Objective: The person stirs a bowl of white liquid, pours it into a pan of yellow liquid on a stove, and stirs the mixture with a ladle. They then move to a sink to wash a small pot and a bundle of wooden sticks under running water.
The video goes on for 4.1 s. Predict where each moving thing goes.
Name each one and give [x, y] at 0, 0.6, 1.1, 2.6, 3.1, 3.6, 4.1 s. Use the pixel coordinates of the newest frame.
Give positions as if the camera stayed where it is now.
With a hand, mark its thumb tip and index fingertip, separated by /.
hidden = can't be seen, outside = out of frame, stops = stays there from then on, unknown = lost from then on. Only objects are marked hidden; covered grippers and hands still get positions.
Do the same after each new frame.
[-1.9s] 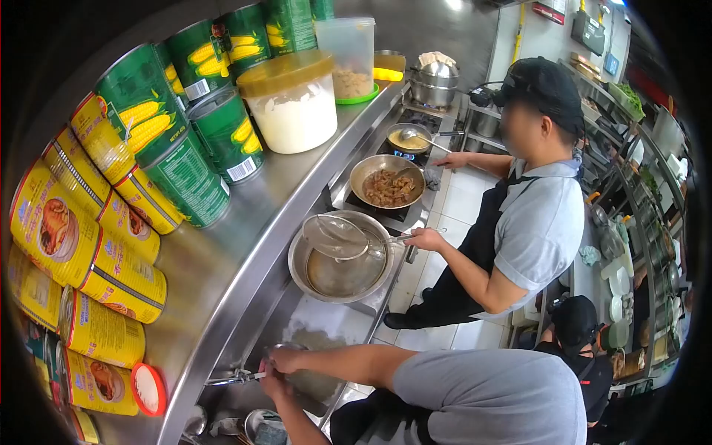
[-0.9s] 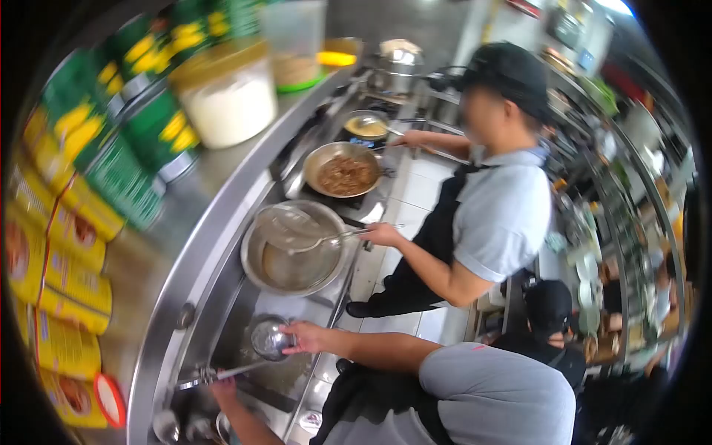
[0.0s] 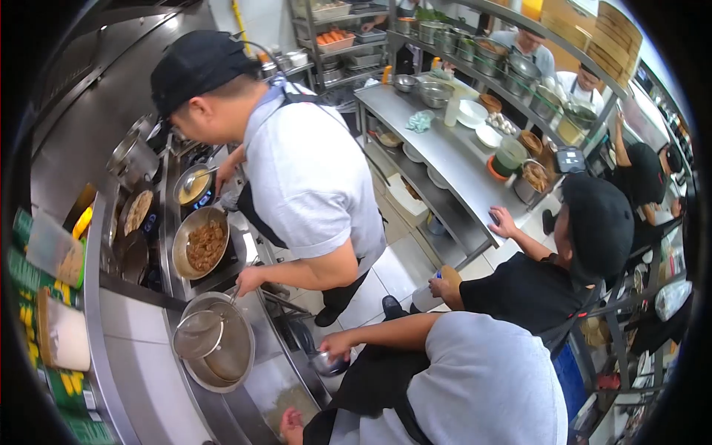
small steel bowl: [329, 362] [413, 249] [435, 251] [473, 192] [479, 172] [463, 142] [439, 124]
left hand: [290, 412]/[292, 406] [327, 362]/[327, 357] [341, 306]/[341, 303] [380, 290]/[377, 292] [439, 143]/[442, 141] [438, 117]/[441, 113] [411, 111]/[413, 107]
right hand: [329, 361]/[324, 358] [408, 261]/[408, 257] [432, 260]/[433, 257] [480, 213]/[477, 207] [485, 188]/[484, 184] [466, 150]/[467, 149] [445, 134]/[443, 130]

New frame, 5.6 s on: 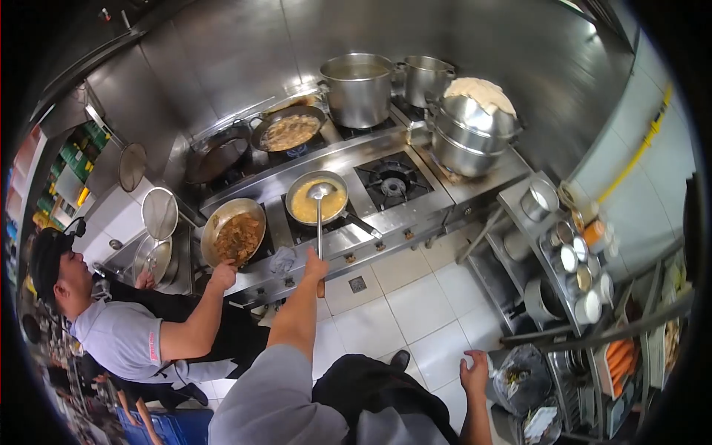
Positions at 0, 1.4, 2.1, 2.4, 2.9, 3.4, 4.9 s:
steel ladle with wooden handle: [319, 231] [296, 228] [306, 226] [333, 204] [329, 252] [363, 384] outside
small pan with black handle: [317, 198] [317, 198] [318, 196] [319, 194] [328, 218] [324, 327] outside
left hand: [326, 260]/[313, 248] [280, 269]/[279, 255] [317, 247]/[316, 249] [333, 224]/[340, 218] [357, 282]/[336, 279] [412, 394]/[386, 400] outside
right hand: [467, 362]/[471, 354] [325, 271]/[321, 271] [369, 230]/[363, 243] [357, 232]/[363, 233] [397, 246]/[397, 240] [417, 306]/[414, 297] outside

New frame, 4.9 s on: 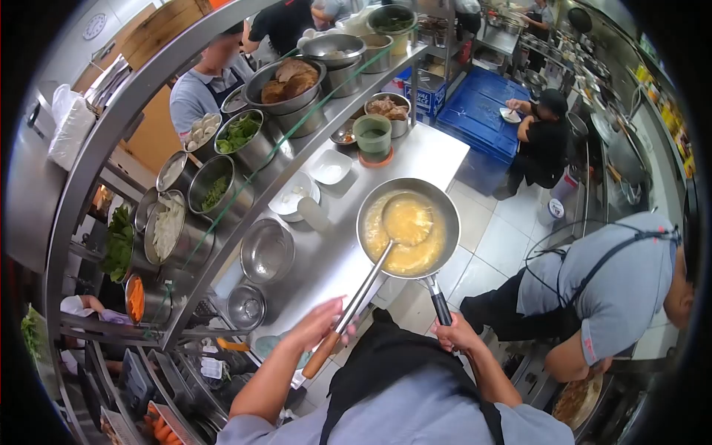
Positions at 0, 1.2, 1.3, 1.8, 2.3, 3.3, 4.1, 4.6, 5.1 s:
steel ladle with wooden handle: [368, 283] [402, 260] [404, 261] [411, 263] [399, 264] [323, 296] [317, 287] [355, 281] [359, 291]
small pan with black handle: [408, 228] [451, 230] [451, 230] [440, 233] [426, 240] [401, 237] [421, 236] [420, 230] [416, 229]
round white bowl: [294, 195] [298, 196] [309, 203] [341, 234] stops
left hand: [339, 303]/[343, 295] [314, 212]/[313, 208] [325, 222]/[325, 218] [382, 266]/[386, 270] [385, 317]/[379, 291] [296, 331]/[317, 322] [309, 332]/[303, 307] [344, 319]/[343, 295] [330, 325]/[354, 317]
right hand: [433, 331]/[441, 329] [456, 320]/[466, 318] [458, 320]/[469, 318] [466, 324]/[475, 323] [462, 330]/[472, 327] [431, 336]/[441, 332] [446, 336]/[456, 332] [448, 327]/[455, 325] [444, 329]/[453, 326]

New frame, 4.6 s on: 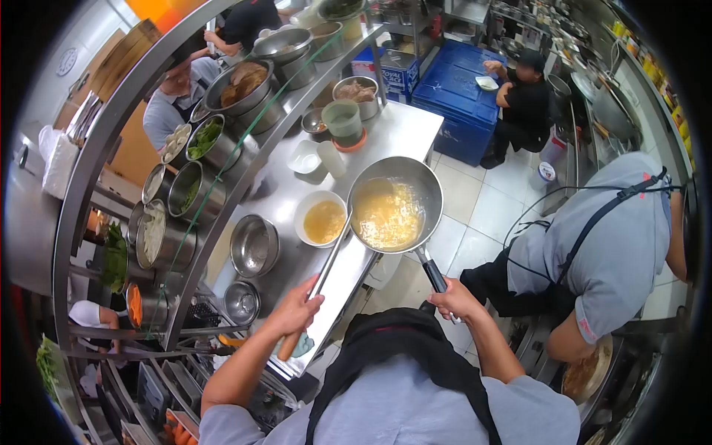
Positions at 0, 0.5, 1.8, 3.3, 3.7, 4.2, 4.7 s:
steel ladle with wooden handle: [330, 261] [328, 269] [328, 258] [297, 261] [327, 266] [331, 273] [276, 270]
left hand: [323, 299]/[321, 276] [303, 304]/[327, 295] [319, 300]/[316, 273] [295, 319]/[286, 290] [315, 313]/[310, 283] [319, 311]/[328, 296] [274, 304]/[280, 287]

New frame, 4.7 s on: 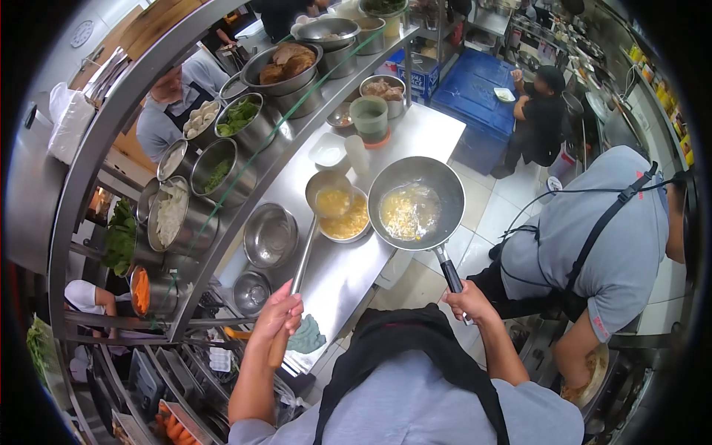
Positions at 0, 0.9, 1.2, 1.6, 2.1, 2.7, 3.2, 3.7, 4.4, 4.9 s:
steel ladle with wooden handle: [304, 261] [410, 173] [476, 148] [497, 111] [528, 88] [572, 109] [621, 158] [631, 198] [629, 217] [627, 219]
small pan with black handle: [416, 204] [441, 169] [467, 138] [505, 116] [529, 120] [575, 141] [619, 207] [627, 228] [635, 236] [634, 237]
left hand: [300, 297]/[305, 280] [339, 251]/[352, 241] [435, 206]/[427, 187] [472, 145]/[470, 126] [504, 102]/[506, 98] [552, 103]/[556, 105] [606, 142]/[614, 146] [624, 189]/[621, 197] [591, 234]/[589, 238] [590, 236]/[588, 239]
right hand: [445, 299]/[453, 296] [473, 251]/[479, 249] [500, 215]/[506, 216] [527, 174]/[530, 176] [539, 144]/[543, 149] [563, 143]/[566, 150] [600, 177]/[600, 182] [617, 193]/[615, 196] [623, 200]/[621, 202] [622, 200]/[620, 202]

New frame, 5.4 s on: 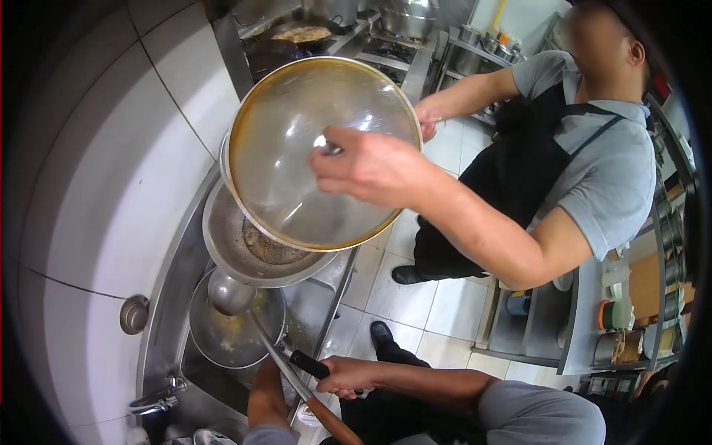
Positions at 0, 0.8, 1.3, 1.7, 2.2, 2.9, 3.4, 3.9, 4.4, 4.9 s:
steel ladle with wooden handle: [278, 358] [268, 379] [257, 434] [246, 412] [224, 420] [246, 419] [255, 416] [268, 421] [266, 385] [237, 398]
small pan with black handle: [237, 317] [254, 331] [252, 349] stops
bundle of wooden sticks: outside outside outside outside outside outside [247, 372] [230, 382] [220, 387] [232, 396]
left hand: [292, 340]/[290, 336] [194, 386]/[183, 379] [218, 429]/[211, 419] outside outside outside [267, 401]/[242, 388] [259, 406]/[234, 395] [241, 411]/[217, 406] [252, 419]/[233, 415]
right hand: [319, 390]/[328, 386] [320, 364]/[327, 355] [289, 360]/[296, 340] [263, 405]/[269, 408] [248, 388]/[253, 385] [297, 378]/[311, 369] [293, 385]/[296, 379] [298, 389]/[308, 381] [312, 363]/[311, 351] [301, 355]/[313, 341]

